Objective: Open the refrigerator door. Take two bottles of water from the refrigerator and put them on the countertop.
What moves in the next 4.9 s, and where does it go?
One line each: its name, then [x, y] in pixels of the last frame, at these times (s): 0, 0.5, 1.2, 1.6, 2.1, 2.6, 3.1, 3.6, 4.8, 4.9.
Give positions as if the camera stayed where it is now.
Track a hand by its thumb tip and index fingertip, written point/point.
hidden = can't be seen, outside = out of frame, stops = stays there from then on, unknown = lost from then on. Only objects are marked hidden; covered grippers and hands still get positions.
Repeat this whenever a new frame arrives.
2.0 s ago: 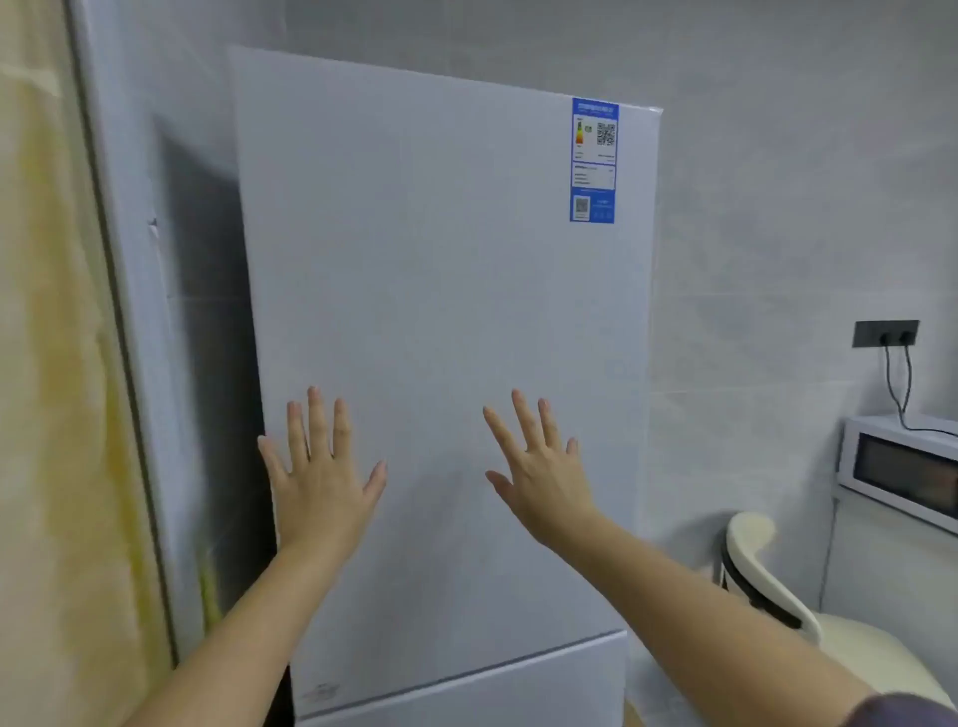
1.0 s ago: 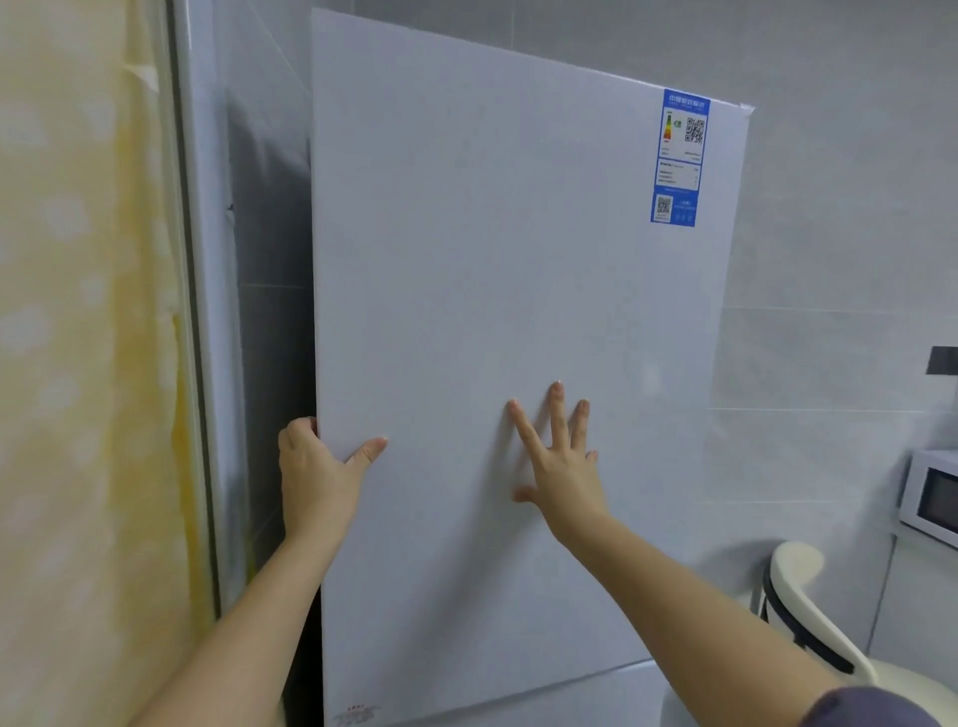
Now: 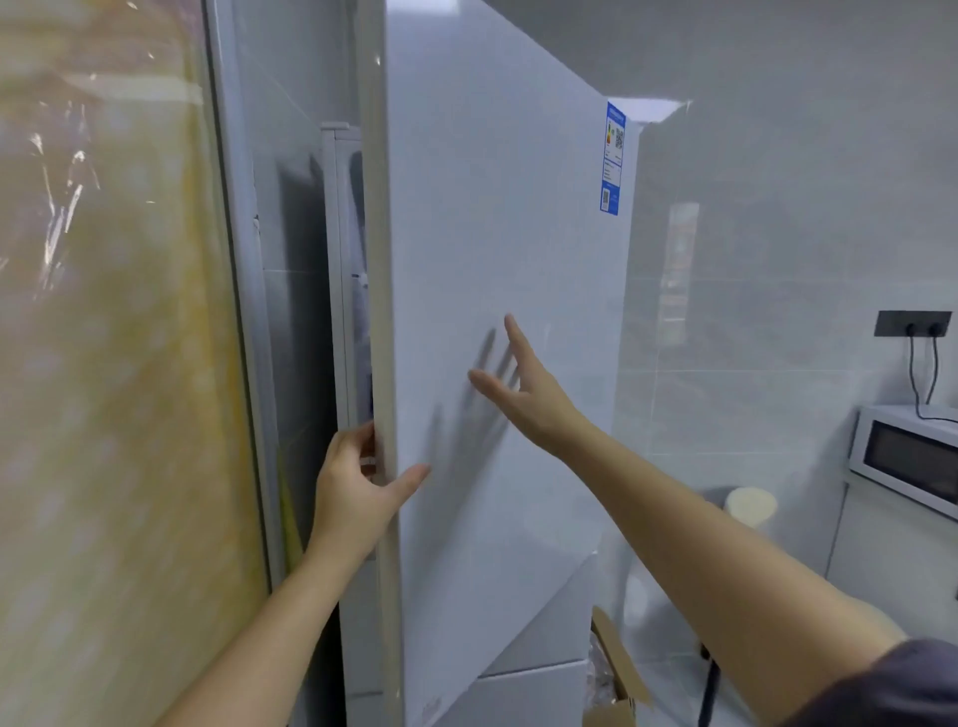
white refrigerator door: [494, 352] [518, 363] [663, 402] [737, 382] [769, 361] [750, 350] [744, 349] [629, 348] stops
left hand: [425, 459]/[385, 422] [417, 489]/[422, 453] [550, 529]/[543, 540] [723, 564]/[724, 562] [870, 554]/[843, 547] [905, 518]/[888, 499] [884, 521]/[851, 502] [821, 548]/[790, 488] [427, 416]/[418, 382] [427, 407]/[419, 376]
right hand: [471, 372]/[509, 316] [435, 360]/[517, 280] [681, 395]/[695, 343] outside/[933, 440] outside outside outside [954, 453]/outside [478, 409]/[474, 379] [474, 404]/[471, 376]

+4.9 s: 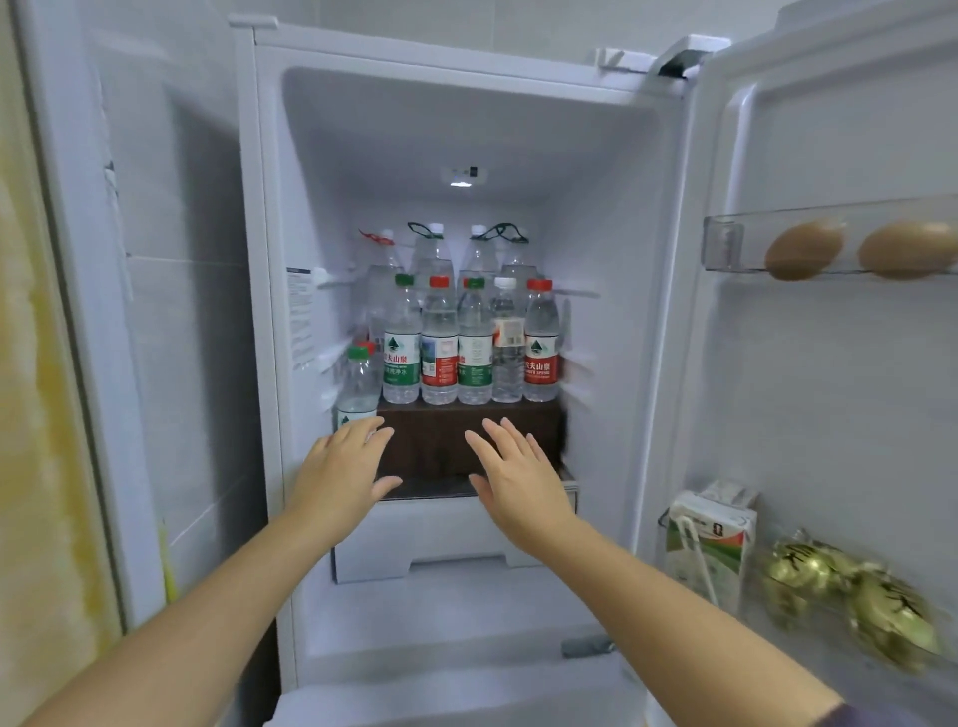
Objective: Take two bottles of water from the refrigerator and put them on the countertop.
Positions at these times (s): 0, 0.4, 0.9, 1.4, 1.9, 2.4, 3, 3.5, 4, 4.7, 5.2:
green-capped water bottle: [358, 396] [358, 396] [355, 423] [359, 426] [421, 436] [463, 421] [502, 427] stops
red-capped water bottle: [371, 357] [371, 357] [371, 357] [371, 357] [371, 357] [371, 357] [371, 357] [375, 401] [376, 385] [376, 372] [422, 398]
left hand: [402, 471]/[392, 420] [380, 417]/[370, 372] [365, 368]/[367, 345] [384, 361]/[373, 353] [439, 360]/[428, 356] [393, 421]/[404, 396] [397, 421]/[402, 397] [382, 366]/[382, 349] [374, 363]/[371, 344] [356, 355]/[363, 330] [415, 373]/[422, 355]
right hand: [474, 467]/[470, 422] [467, 447]/[465, 410] [462, 430]/[455, 397] [464, 433]/[455, 399] [409, 442]/[424, 415] [446, 426]/[470, 410] [480, 375]/[508, 362] [491, 367]/[498, 367] stops

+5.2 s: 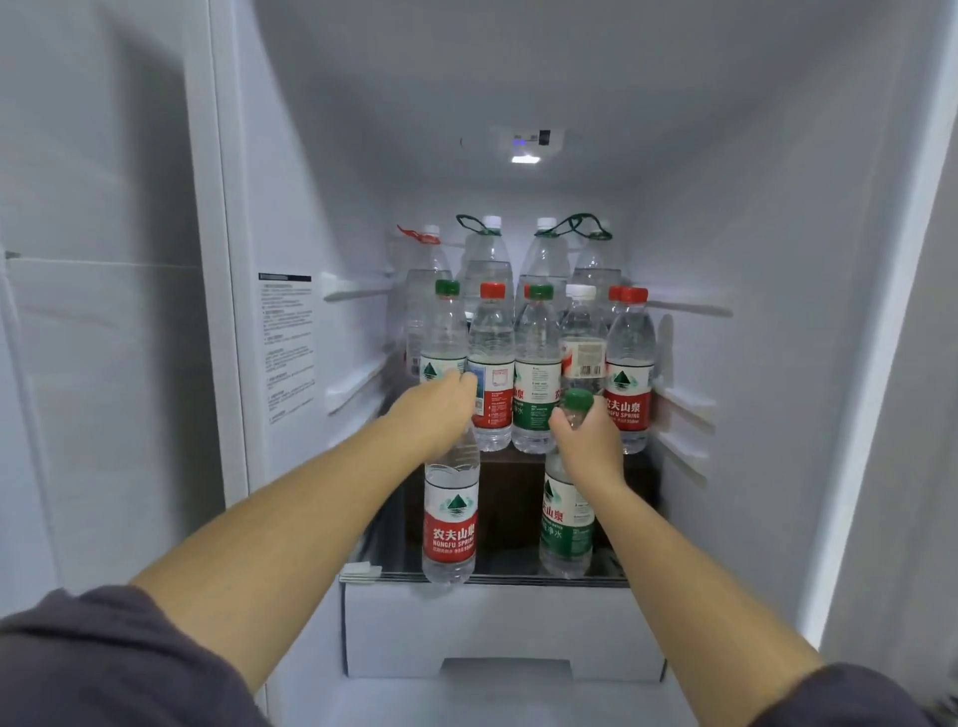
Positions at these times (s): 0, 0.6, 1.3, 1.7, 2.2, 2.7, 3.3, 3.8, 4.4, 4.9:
green-capped water bottle: [569, 487] [570, 484] [570, 485] [582, 497] [745, 644] hidden hidden hidden hidden hidden
red-capped water bottle: [451, 492] [436, 479] [428, 474] [414, 480] [532, 687] hidden hidden hidden hidden hidden
left hand: [456, 416]/[465, 391] [491, 455]/[458, 423] [485, 508]/[455, 478] [498, 514]/[469, 481] [616, 656]/[564, 579] unknown
right hand: [556, 411]/[566, 411] [541, 447]/[578, 417] [532, 505]/[572, 481] [541, 529]/[580, 504] [667, 707]/[723, 657] unknown

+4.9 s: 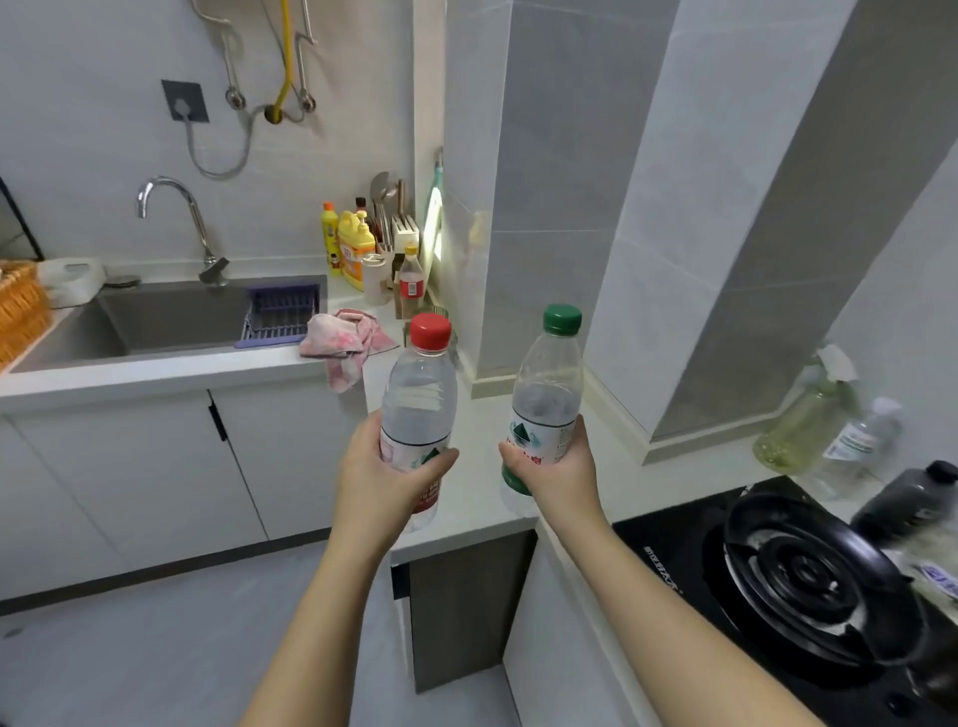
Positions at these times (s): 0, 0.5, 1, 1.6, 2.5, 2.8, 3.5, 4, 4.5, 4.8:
green-capped water bottle: [543, 402] [529, 398] [542, 413] [566, 398] [586, 369] [585, 365] [586, 363] [587, 361] [584, 350] [584, 350]
red-capped water bottle: [419, 415] [450, 402] [469, 413] [509, 398] [548, 379] [551, 377] stops
left hand: [455, 455]/[421, 420] [460, 421]/[447, 393] [480, 425]/[468, 402] [517, 414]/[506, 400] [547, 398]/[532, 391] [549, 395]/[532, 389] [552, 396]/[531, 390] [550, 393]/[534, 389] [515, 395]/[498, 379] [487, 388]/[468, 348]
right hand: [499, 446]/[534, 412] [503, 419]/[528, 402] [517, 434]/[541, 419] [541, 426]/[565, 418] [568, 405]/[584, 401] [569, 403]/[581, 397] [570, 399]/[580, 396] [572, 398]/[581, 397] [568, 397]/[592, 383] [527, 375]/[548, 343]

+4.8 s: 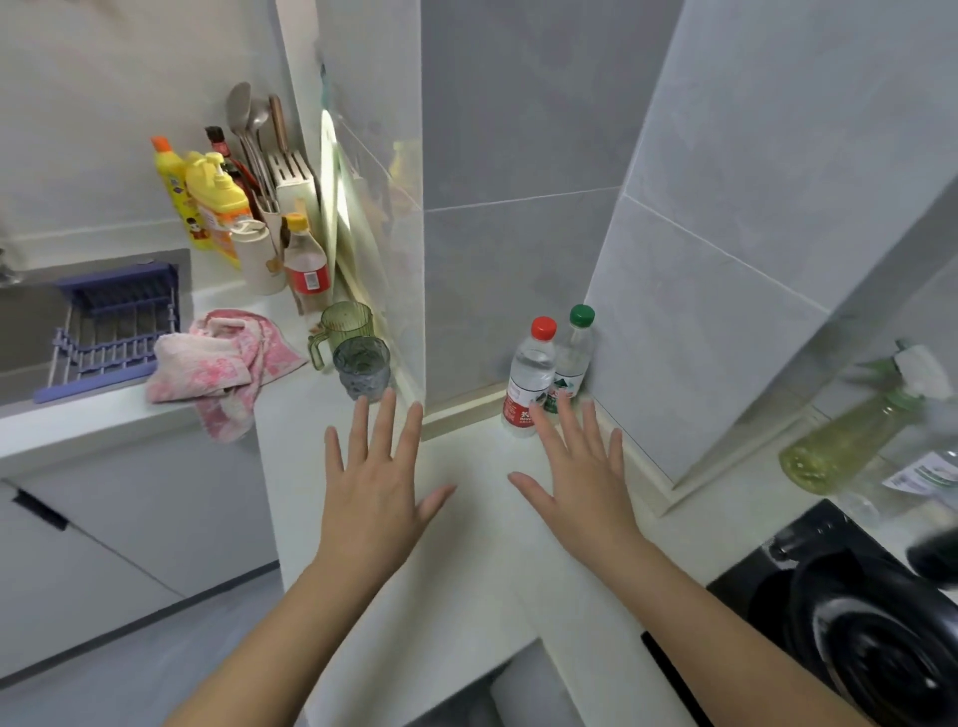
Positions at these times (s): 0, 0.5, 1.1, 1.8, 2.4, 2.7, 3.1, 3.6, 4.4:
left hand: [446, 483]/[406, 413] [294, 603]/[202, 531] unknown
right hand: [511, 463]/[535, 394] [376, 518]/[375, 418] outside unknown

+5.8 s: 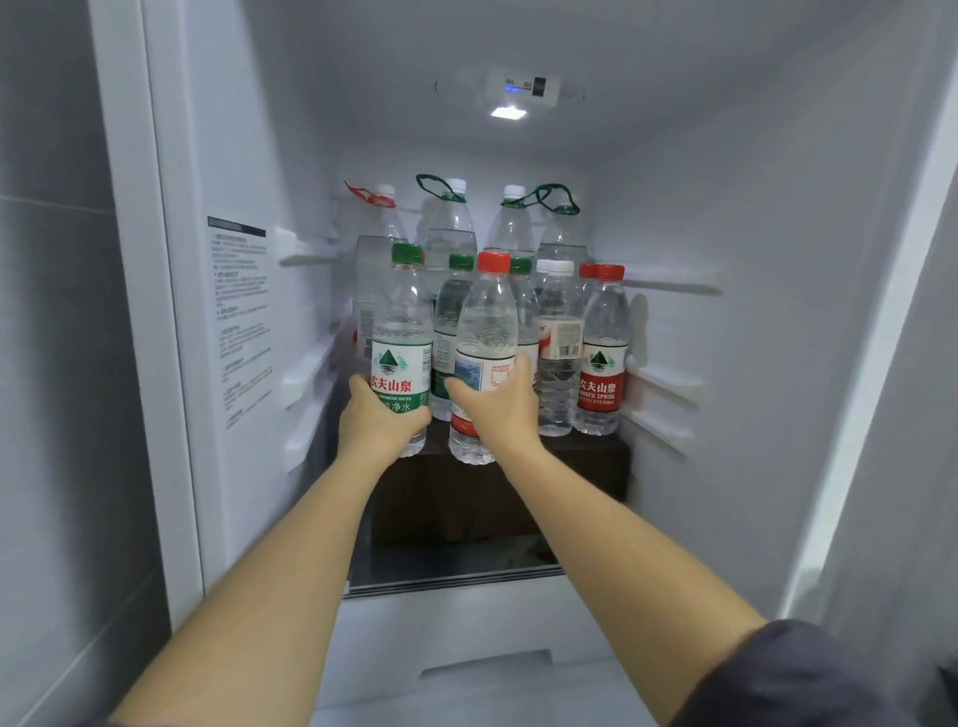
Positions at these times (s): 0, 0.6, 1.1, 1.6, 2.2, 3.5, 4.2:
green-capped water bottle: [401, 351] [476, 357] [878, 659] hidden hidden hidden hidden
red-capped water bottle: [484, 358] [592, 380] outside hidden hidden hidden hidden
left hand: [431, 407]/[381, 385] [512, 398]/[467, 368] outside/[848, 651] unknown
right hand: [448, 380]/[489, 358] [546, 429]/[580, 388] outside unknown

